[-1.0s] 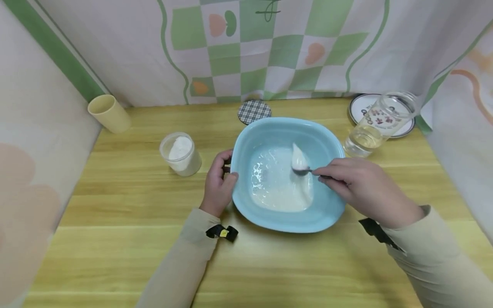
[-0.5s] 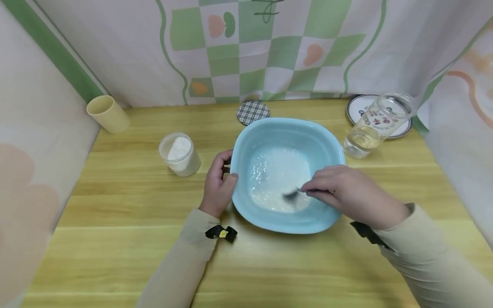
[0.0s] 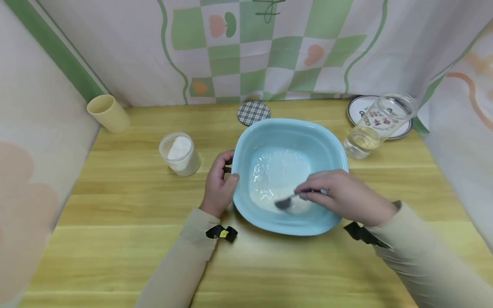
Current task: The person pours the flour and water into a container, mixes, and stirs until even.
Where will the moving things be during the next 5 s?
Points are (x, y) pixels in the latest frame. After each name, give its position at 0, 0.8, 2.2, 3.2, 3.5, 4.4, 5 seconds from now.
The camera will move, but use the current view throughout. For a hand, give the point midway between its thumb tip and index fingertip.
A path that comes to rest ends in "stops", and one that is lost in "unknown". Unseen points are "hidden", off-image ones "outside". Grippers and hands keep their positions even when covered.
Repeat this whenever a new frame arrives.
long metal spoon: (293, 196) (292, 189) (308, 177) (307, 188) (313, 198) (319, 188) (319, 199)
right hand: (311, 193) (304, 189) (322, 182) (323, 188) (326, 192) (334, 188) (333, 195)

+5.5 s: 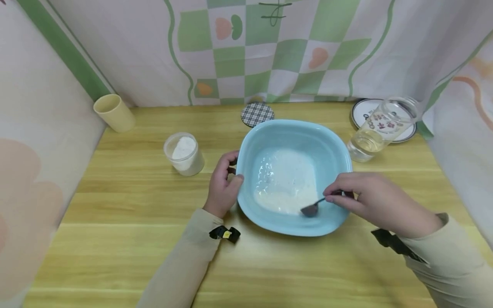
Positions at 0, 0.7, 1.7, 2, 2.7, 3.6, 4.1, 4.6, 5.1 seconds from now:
long metal spoon: (321, 200) (298, 199) (295, 208) (293, 189) (290, 205) (298, 204) (311, 203) (312, 196) (308, 186)
right hand: (334, 199) (315, 205) (305, 209) (306, 197) (300, 204) (307, 202) (322, 199) (325, 197) (322, 194)

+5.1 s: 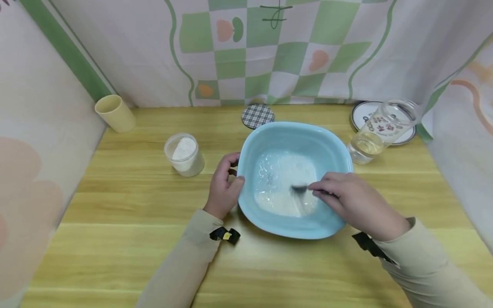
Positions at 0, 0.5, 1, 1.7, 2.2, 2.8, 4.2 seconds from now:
long metal spoon: (308, 187) (303, 186) (296, 197) (284, 205) (297, 201) (316, 190) (308, 182)
right hand: (321, 196) (316, 196) (308, 202) (297, 205) (309, 203) (325, 194) (324, 179)

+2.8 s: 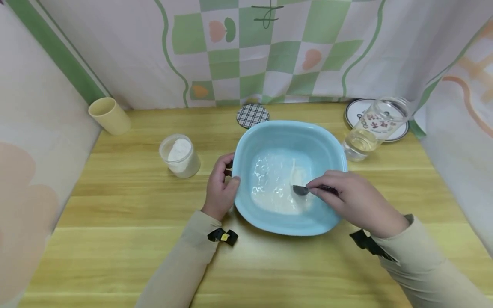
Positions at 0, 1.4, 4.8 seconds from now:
long metal spoon: (310, 188) (302, 181) (293, 175)
right hand: (320, 192) (318, 177) (314, 189)

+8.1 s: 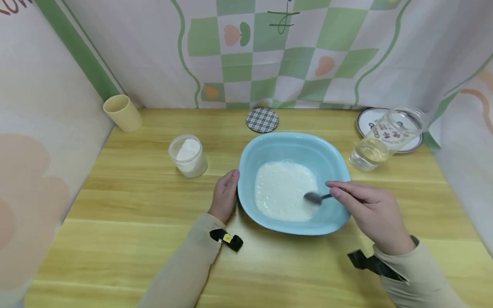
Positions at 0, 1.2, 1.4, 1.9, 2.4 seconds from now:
long metal spoon: (327, 196) (329, 198) (333, 194) (365, 187) (405, 192)
right hand: (341, 188) (342, 193) (350, 189) (393, 198) (424, 202)

